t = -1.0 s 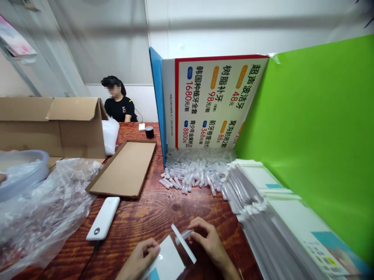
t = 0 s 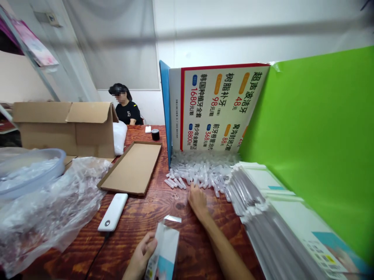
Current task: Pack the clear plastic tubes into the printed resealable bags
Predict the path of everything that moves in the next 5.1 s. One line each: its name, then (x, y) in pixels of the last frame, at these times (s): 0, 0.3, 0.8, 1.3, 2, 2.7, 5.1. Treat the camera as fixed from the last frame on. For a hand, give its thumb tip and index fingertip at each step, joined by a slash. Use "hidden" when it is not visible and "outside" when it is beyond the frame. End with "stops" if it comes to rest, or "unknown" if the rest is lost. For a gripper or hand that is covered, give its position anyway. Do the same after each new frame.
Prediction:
printed resealable bag: (164, 251) (169, 264) outside outside outside outside hidden
clear plastic tube: (192, 185) (191, 206) outside hidden hidden hidden hidden
small clear plastic piece: hidden hidden hidden hidden (209, 255) outside hidden
left hand: (158, 237)/(160, 237) (165, 246)/(166, 245) outside (175, 272)/(172, 267) outside/(178, 263) outside/(195, 276) unknown
right hand: (193, 189)/(189, 185) (196, 208)/(193, 204) outside outside (213, 263)/(205, 255) outside (313, 263)/(306, 247)

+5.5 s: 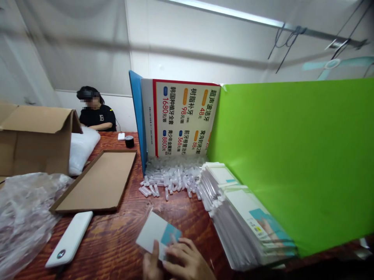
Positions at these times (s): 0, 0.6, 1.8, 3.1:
printed resealable bag: (160, 236) (137, 268) outside outside
left hand: (159, 236)/(161, 233) (136, 264)/(139, 256) outside/(159, 266) outside
right hand: (172, 270)/(166, 263) (165, 215)/(162, 215) (167, 241)/(162, 234) outside

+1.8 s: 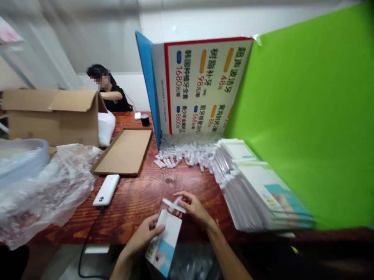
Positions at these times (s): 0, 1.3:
printed resealable bag: (164, 240) (183, 273)
left hand: (166, 226)/(172, 217) (182, 273)/(189, 259)
right hand: (178, 201)/(174, 196) (190, 266)/(190, 255)

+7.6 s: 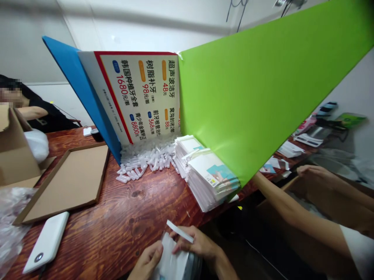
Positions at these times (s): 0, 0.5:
printed resealable bag: (172, 257) (162, 254)
left hand: (162, 246)/(172, 248) (152, 244)/(159, 245)
right hand: (181, 247)/(174, 251) (177, 233)/(161, 260)

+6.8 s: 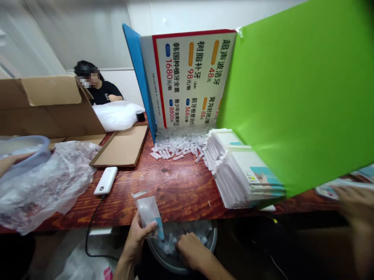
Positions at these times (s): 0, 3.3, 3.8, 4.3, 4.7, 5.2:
printed resealable bag: (255, 170) (255, 170) (256, 171) (151, 185) (158, 190) (169, 198)
clear plastic tube: hidden hidden hidden (177, 157) (170, 166) (167, 189)
right hand: (184, 253)/(180, 252) (344, 217)/(336, 223) (252, 187)/(248, 180) (179, 165)/(174, 163) (171, 164)/(170, 159) (171, 183)/(169, 184)

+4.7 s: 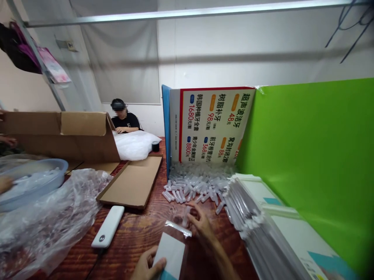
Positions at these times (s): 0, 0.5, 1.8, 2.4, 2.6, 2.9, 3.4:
printed resealable bag: (169, 255) (185, 276) outside outside outside outside outside
clear plastic tube: (186, 216) (184, 260) hidden hidden hidden hidden hidden
clear plastic tube: hidden hidden (191, 277) outside hidden hidden hidden
left hand: (165, 258)/(169, 254) (180, 267)/(184, 273) outside outside outside outside outside
right hand: (187, 214)/(186, 205) (190, 252)/(186, 250) (194, 268)/(189, 264) outside outside outside outside/(200, 275)

